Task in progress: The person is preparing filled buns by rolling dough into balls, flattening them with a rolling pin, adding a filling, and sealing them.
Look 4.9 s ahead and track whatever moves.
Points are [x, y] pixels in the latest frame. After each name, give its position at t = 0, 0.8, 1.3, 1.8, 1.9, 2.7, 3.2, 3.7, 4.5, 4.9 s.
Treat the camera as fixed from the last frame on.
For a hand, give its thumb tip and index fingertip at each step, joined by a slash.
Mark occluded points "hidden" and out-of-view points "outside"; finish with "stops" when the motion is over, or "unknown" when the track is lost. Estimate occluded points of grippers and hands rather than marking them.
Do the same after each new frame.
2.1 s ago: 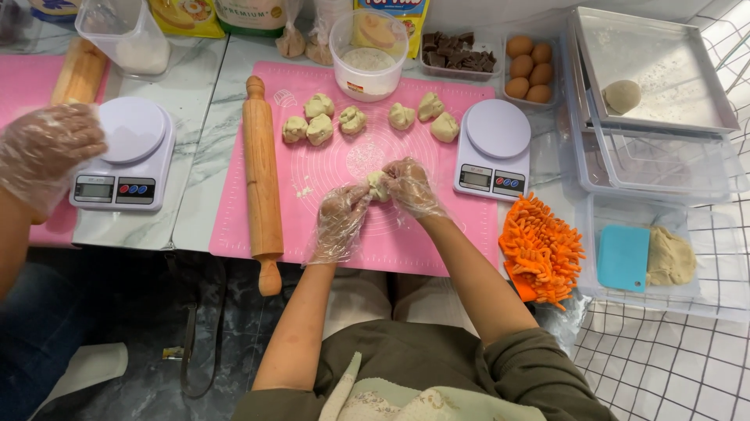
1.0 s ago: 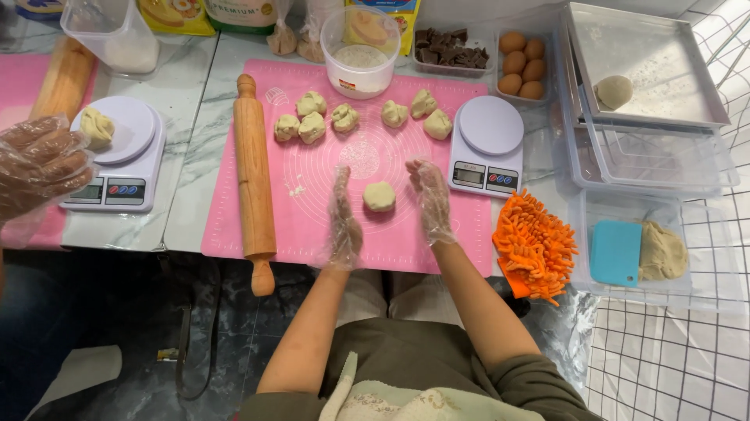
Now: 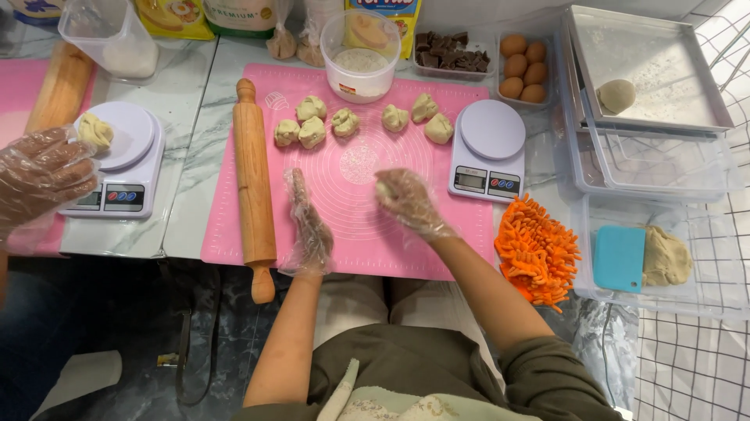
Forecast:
pale dough ball: [384, 192] [365, 182] [363, 190] [361, 191] [361, 191] [361, 184] hidden hidden [376, 192] [389, 187]
left hand: [309, 196]/[302, 169] [330, 182]/[329, 156] [336, 189]/[338, 168] [306, 193]/[295, 166] [317, 194]/[299, 172] [312, 206]/[305, 173] [301, 204]/[289, 180] [303, 203]/[292, 181] [332, 195]/[338, 163] [332, 193]/[345, 162]
right hand: [375, 194]/[376, 173] [400, 159]/[393, 140] [373, 181]/[370, 162] [359, 180]/[359, 159] [342, 204]/[342, 180] [351, 194]/[352, 173] [322, 196]/[316, 179] [321, 180]/[321, 158] [401, 171]/[378, 158] [362, 203]/[365, 181]

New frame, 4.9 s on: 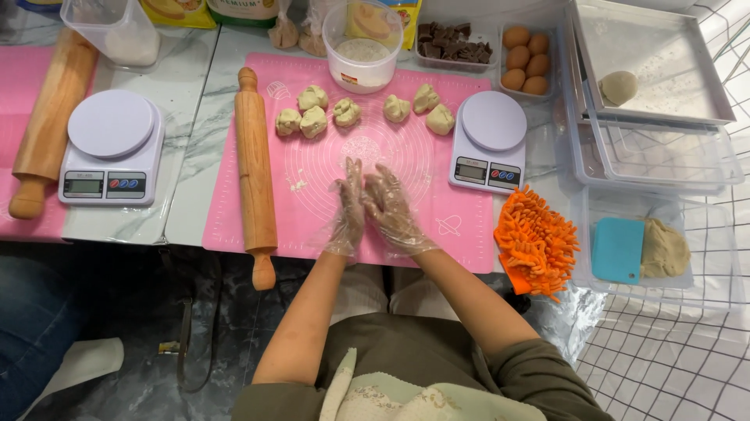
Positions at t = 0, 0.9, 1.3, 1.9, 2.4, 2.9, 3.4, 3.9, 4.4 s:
pale dough ball: [391, 177] [414, 170] [404, 173] [398, 178] [394, 182] [373, 180] [374, 180] hidden hidden
left hand: [334, 181]/[348, 151] [320, 208]/[314, 184] [309, 195]/[315, 162] [306, 195]/[318, 163] [379, 189]/[371, 168] [353, 164]/[350, 141] [348, 197]/[354, 167] [313, 182]/[320, 147] [306, 190]/[309, 158]
right hand: [365, 192]/[368, 170] [401, 183]/[407, 154] [403, 167]/[406, 142] [373, 181]/[371, 162] [419, 163]/[403, 149] [396, 180]/[392, 163] [399, 155]/[387, 141] [359, 200]/[349, 187] [358, 180]/[359, 161]

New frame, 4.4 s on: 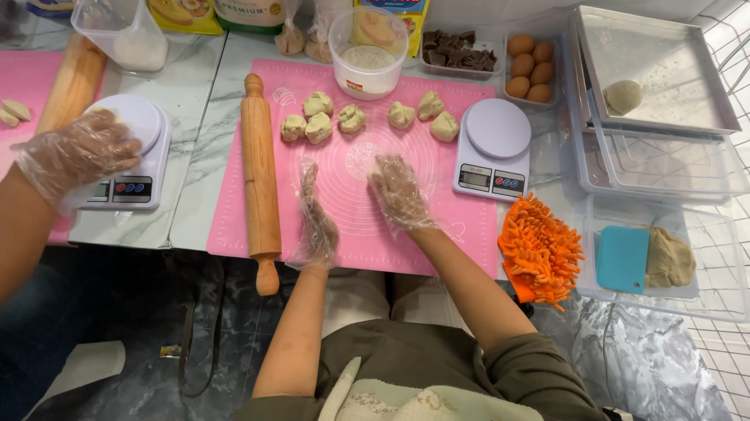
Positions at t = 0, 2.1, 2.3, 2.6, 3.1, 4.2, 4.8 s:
pale dough ball: hidden [370, 184] [376, 183] [363, 206] [380, 185] stops
left hand: [309, 197]/[312, 165] [361, 178]/[359, 155] [382, 181]/[382, 162] [351, 210]/[339, 183] [322, 207]/[335, 172] [320, 215]/[321, 177] [340, 194]/[350, 163]
right hand: [360, 188]/[362, 168] [407, 161]/[401, 145] [402, 175]/[394, 157] [419, 149]/[401, 133] [406, 165]/[402, 149] [383, 156]/[373, 145] [375, 169]/[368, 152]

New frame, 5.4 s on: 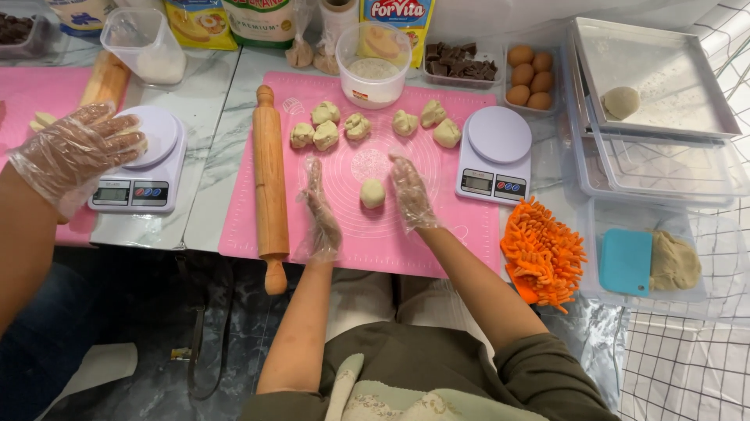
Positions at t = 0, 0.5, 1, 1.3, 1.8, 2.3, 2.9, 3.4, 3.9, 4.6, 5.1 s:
pale dough ball: [373, 193] [373, 193] [373, 193] [373, 193] [373, 193] [373, 177] [383, 184] [381, 176] [377, 182] [383, 184] [387, 185]
left hand: [292, 199]/[306, 171] [323, 204]/[325, 182] [326, 198]/[319, 176] [328, 201]/[322, 178] [334, 194]/[324, 167] [358, 181]/[365, 161] [320, 196]/[324, 164] [332, 201]/[332, 171] [342, 192]/[334, 170] [386, 203]/[368, 175] [392, 195]/[384, 185]
right hand: [390, 171]/[385, 156] [348, 211]/[346, 191] [365, 189]/[366, 172] [383, 179]/[375, 175] [424, 153]/[414, 136] [402, 157]/[397, 142] [404, 164]/[396, 151] [372, 192]/[375, 171] [380, 179]/[375, 164] [398, 179]/[391, 161] [391, 184]/[388, 178]

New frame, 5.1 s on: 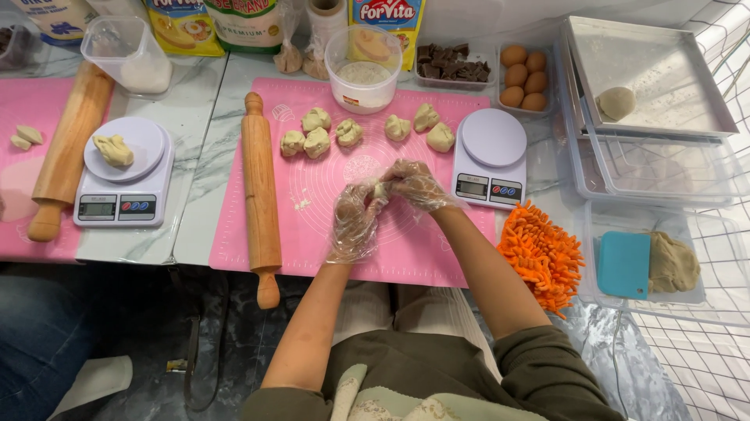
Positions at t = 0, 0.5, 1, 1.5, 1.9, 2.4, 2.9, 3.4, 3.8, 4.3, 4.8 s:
left hand: [386, 199]/[378, 189] [375, 182]/[376, 172] [366, 187]/[366, 182] [379, 195]/[378, 191] [361, 181]/[363, 177] [375, 188]/[374, 179] [378, 191]/[380, 184] [379, 199]/[381, 196] [380, 184]/[379, 174] [374, 192]/[371, 184] [345, 184]/[350, 164]
right hand: [386, 188]/[382, 182] [388, 200]/[388, 196] [401, 179]/[399, 175] [390, 186]/[384, 182] [391, 200]/[389, 196] [404, 189]/[403, 183] [390, 196]/[391, 195] [394, 199]/[394, 198] [393, 188]/[391, 181] [403, 183]/[402, 179] [422, 173]/[412, 166]

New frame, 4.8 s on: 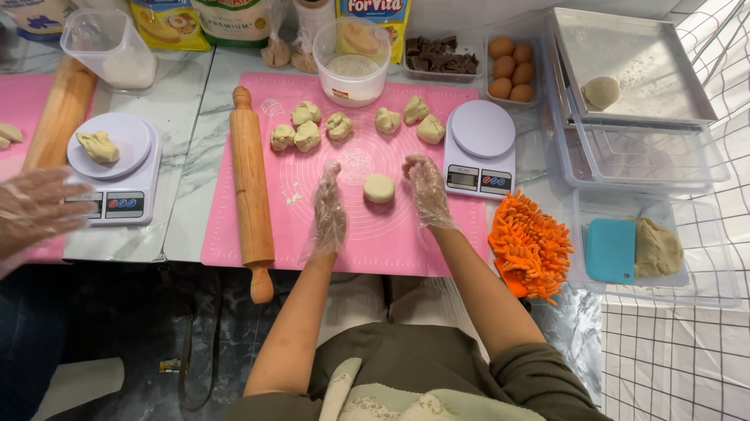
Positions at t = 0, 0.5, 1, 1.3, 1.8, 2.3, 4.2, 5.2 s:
pale dough ball: [379, 188] [374, 193] [366, 199] [360, 197] [373, 196] hidden [363, 189] [368, 189]
left hand: [335, 180]/[340, 160] [344, 178]/[348, 157] [334, 206]/[322, 185] [352, 206]/[352, 179] [338, 204]/[358, 173] [301, 208]/[294, 177] [331, 210]/[340, 174] [322, 203]/[331, 176]
right hand: [412, 168]/[402, 161] [388, 174]/[379, 161] [417, 144]/[389, 136] [380, 175]/[367, 164] [398, 174]/[380, 164] [349, 194]/[345, 187] [391, 155]/[364, 150] [381, 168]/[368, 154]

